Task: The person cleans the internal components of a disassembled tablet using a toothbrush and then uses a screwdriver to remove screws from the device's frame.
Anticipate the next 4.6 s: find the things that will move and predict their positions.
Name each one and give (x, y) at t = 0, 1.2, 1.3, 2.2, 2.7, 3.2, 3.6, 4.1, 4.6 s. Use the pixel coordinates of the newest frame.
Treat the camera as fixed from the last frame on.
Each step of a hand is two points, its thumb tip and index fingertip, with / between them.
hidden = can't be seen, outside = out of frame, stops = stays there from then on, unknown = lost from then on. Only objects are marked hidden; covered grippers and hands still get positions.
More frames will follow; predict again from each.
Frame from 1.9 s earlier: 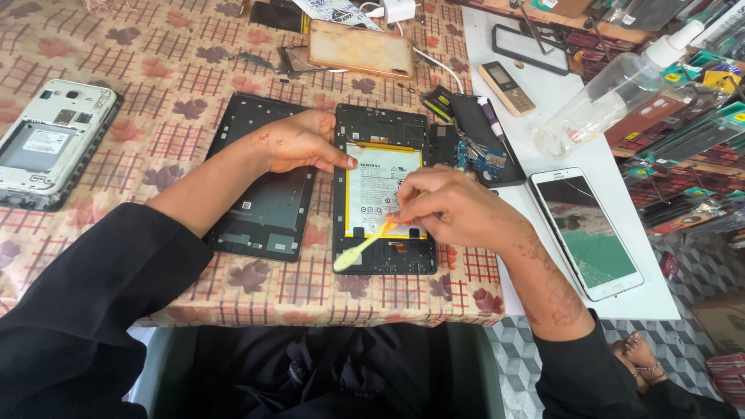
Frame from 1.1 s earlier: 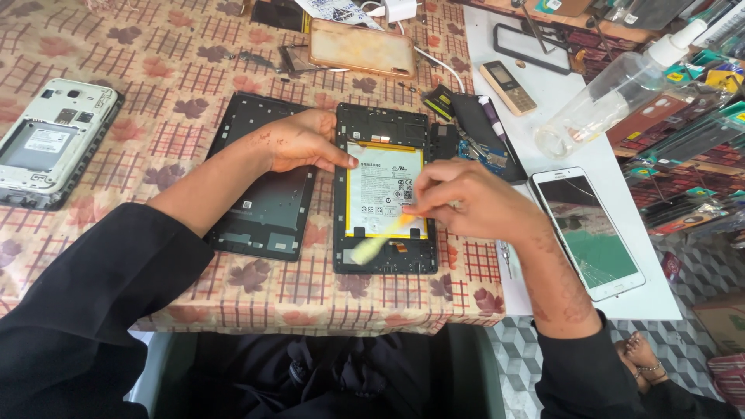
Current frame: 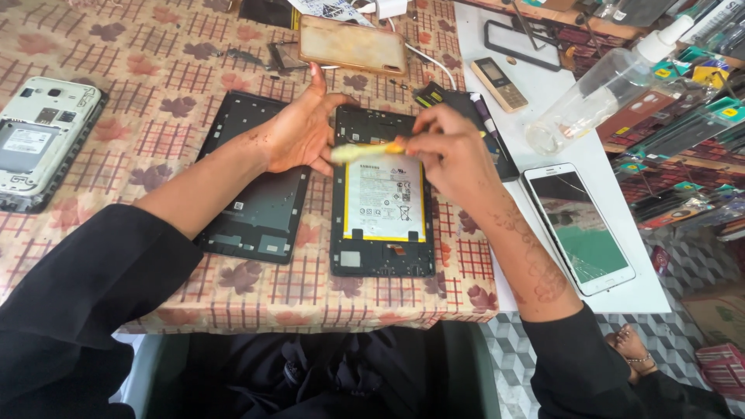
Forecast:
yellow toothbrush: (393, 147) (488, 134) (489, 134) (497, 139) (507, 140) stops
opened tablet body with battery: (382, 192) (390, 207) (388, 206) (386, 218) (386, 218) (384, 224) stops
blue circuit board: (478, 158) (478, 158) (478, 158) (478, 158) (492, 158) (491, 153) (492, 152) (505, 116) (526, 96)
left hand: (312, 65)/(347, 96) (357, 182)/(361, 152) (354, 180)/(356, 153) (346, 191)/(363, 143) (345, 191)/(361, 148) (346, 196)/(362, 157) (344, 196)/(352, 168) (344, 196)/(347, 172) (344, 196)/(347, 172)
right hand: (413, 150)/(399, 143) (490, 145)/(489, 132) (483, 138)/(482, 132) (485, 148)/(492, 136) (477, 182)/(494, 150) (482, 170)/(488, 136) (478, 173)/(481, 133) (504, 136)/(513, 101) (525, 118)/(543, 83)

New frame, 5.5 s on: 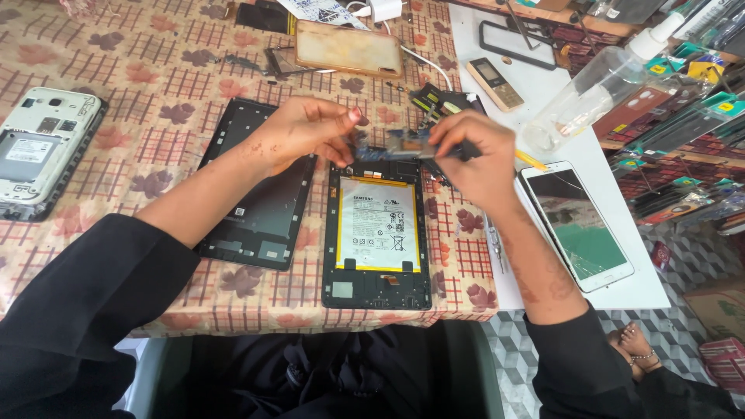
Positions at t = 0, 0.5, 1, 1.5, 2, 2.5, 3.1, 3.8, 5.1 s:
blue circuit board: (393, 145) (371, 135) (374, 154) (371, 160) (377, 161) (379, 159) (374, 156) (374, 161) (374, 162)
left hand: (354, 120)/(356, 127) (339, 130)/(339, 114) (340, 144)/(342, 130) (337, 153)/(337, 132) (337, 183)/(348, 175) (334, 188)/(342, 181) (335, 152)/(345, 133) (338, 159)/(343, 144) (337, 162)/(342, 143)
right hand: (441, 154)/(446, 154) (408, 154)/(412, 136) (412, 151)/(406, 134) (404, 167)/(400, 144) (402, 166)/(398, 146) (405, 164)/(401, 145) (406, 165)/(401, 144) (409, 165)/(399, 148) (411, 168)/(403, 150)

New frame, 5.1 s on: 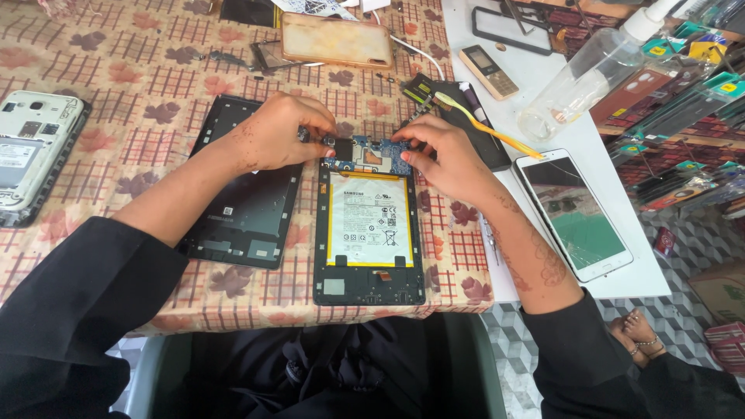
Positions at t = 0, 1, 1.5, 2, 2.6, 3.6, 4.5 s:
left hand: (329, 155)/(334, 135) (329, 154)/(333, 137) (329, 156)/(331, 144) (319, 146)/(345, 151) (326, 161)/(357, 166) (330, 169)/(349, 173) (336, 164)/(361, 166)
right hand: (405, 159)/(396, 141) (418, 144)/(409, 137) (414, 154)/(412, 143) (403, 161)/(386, 156) (394, 171)/(372, 167) (394, 171)/(369, 169) (395, 166)/(377, 166)

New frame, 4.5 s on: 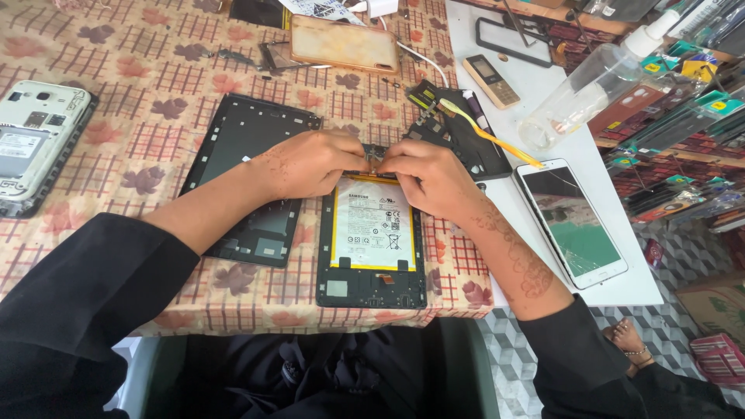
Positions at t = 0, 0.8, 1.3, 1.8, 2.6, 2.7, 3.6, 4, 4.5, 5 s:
black plastic inner cover strip: (431, 133) (431, 133) (431, 133) (431, 133) (431, 133) (431, 133) (449, 130) (434, 116) (449, 117) (447, 108)
left hand: (343, 167)/(367, 169) (344, 174)/(362, 176) (333, 158)/(357, 161) (313, 157)/(336, 164) (314, 167)/(330, 173) (313, 164)/(334, 172) (310, 176)/(313, 178) (299, 164)/(292, 165) (300, 164)/(294, 166) (307, 165)/(297, 170)
right hand: (401, 170)/(383, 170) (395, 174)/(383, 175) (402, 171)/(381, 169) (395, 172)/(378, 172) (465, 127)/(450, 121) (479, 119)/(466, 113) (458, 147)/(460, 132) (451, 125)/(451, 110) (466, 122)/(459, 116) (448, 124)/(449, 113)

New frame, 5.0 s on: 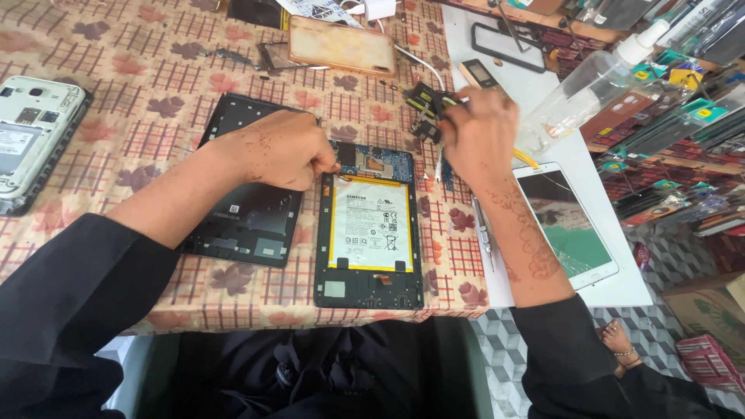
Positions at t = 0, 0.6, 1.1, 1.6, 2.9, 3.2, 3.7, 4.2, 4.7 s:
black plastic inner cover strip: (447, 109) hidden hidden (458, 129) stops
small metal shield plate: (425, 130) (427, 122) (397, 133) (356, 154) stops
left hand: (304, 165)/(295, 170) (298, 165)/(292, 167) (300, 165)/(292, 168) (303, 167)/(297, 172) (322, 157)/(318, 159) (316, 155)/(329, 162) (340, 170)/(350, 150) (337, 170)/(345, 146) (335, 171)/(343, 147)
right hand: (446, 125)/(448, 115) (435, 124)/(439, 90) (415, 149)/(410, 138) (380, 174)/(377, 162) (373, 171)/(365, 159) (375, 177)/(364, 167) (394, 166)/(376, 158) (386, 178)/(376, 166) (384, 179)/(375, 169)

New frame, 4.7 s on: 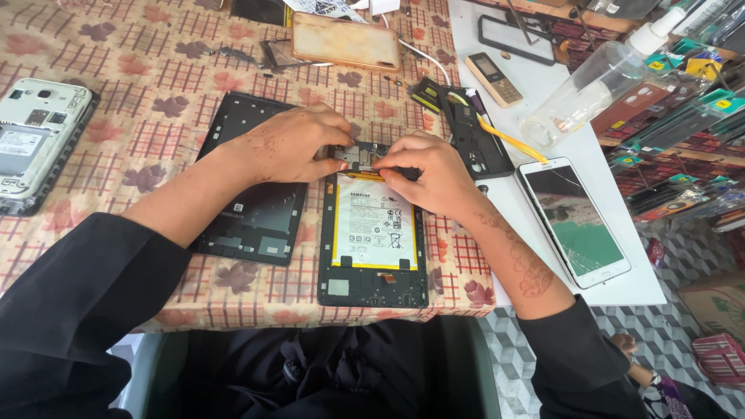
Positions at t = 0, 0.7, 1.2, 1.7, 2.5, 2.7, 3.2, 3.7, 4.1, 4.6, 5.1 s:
silver precision screwdriver: (489, 225) (489, 225) (489, 225) (489, 225) (476, 133) (467, 110) (447, 98) (386, 157) (379, 141) (337, 93) (340, 89)
left hand: (338, 169)/(346, 145) (344, 169)/(344, 147) (351, 166)/(337, 152) (349, 163)/(379, 170) (332, 133)/(364, 130) (277, 101)/(291, 98) (257, 103)/(269, 99) (255, 108)/(267, 102) (260, 106)/(271, 100) (257, 111)/(268, 106) (256, 110)/(269, 108)
right hand: (387, 177)/(378, 167) (386, 181)/(374, 168) (416, 147)/(392, 145) (467, 160)/(479, 162) (495, 107)/(509, 90) (485, 92)/(505, 82) (429, 121)/(465, 73) (378, 168)/(415, 139) (368, 149)/(409, 119) (322, 107)/(366, 57) (329, 113)/(366, 58)

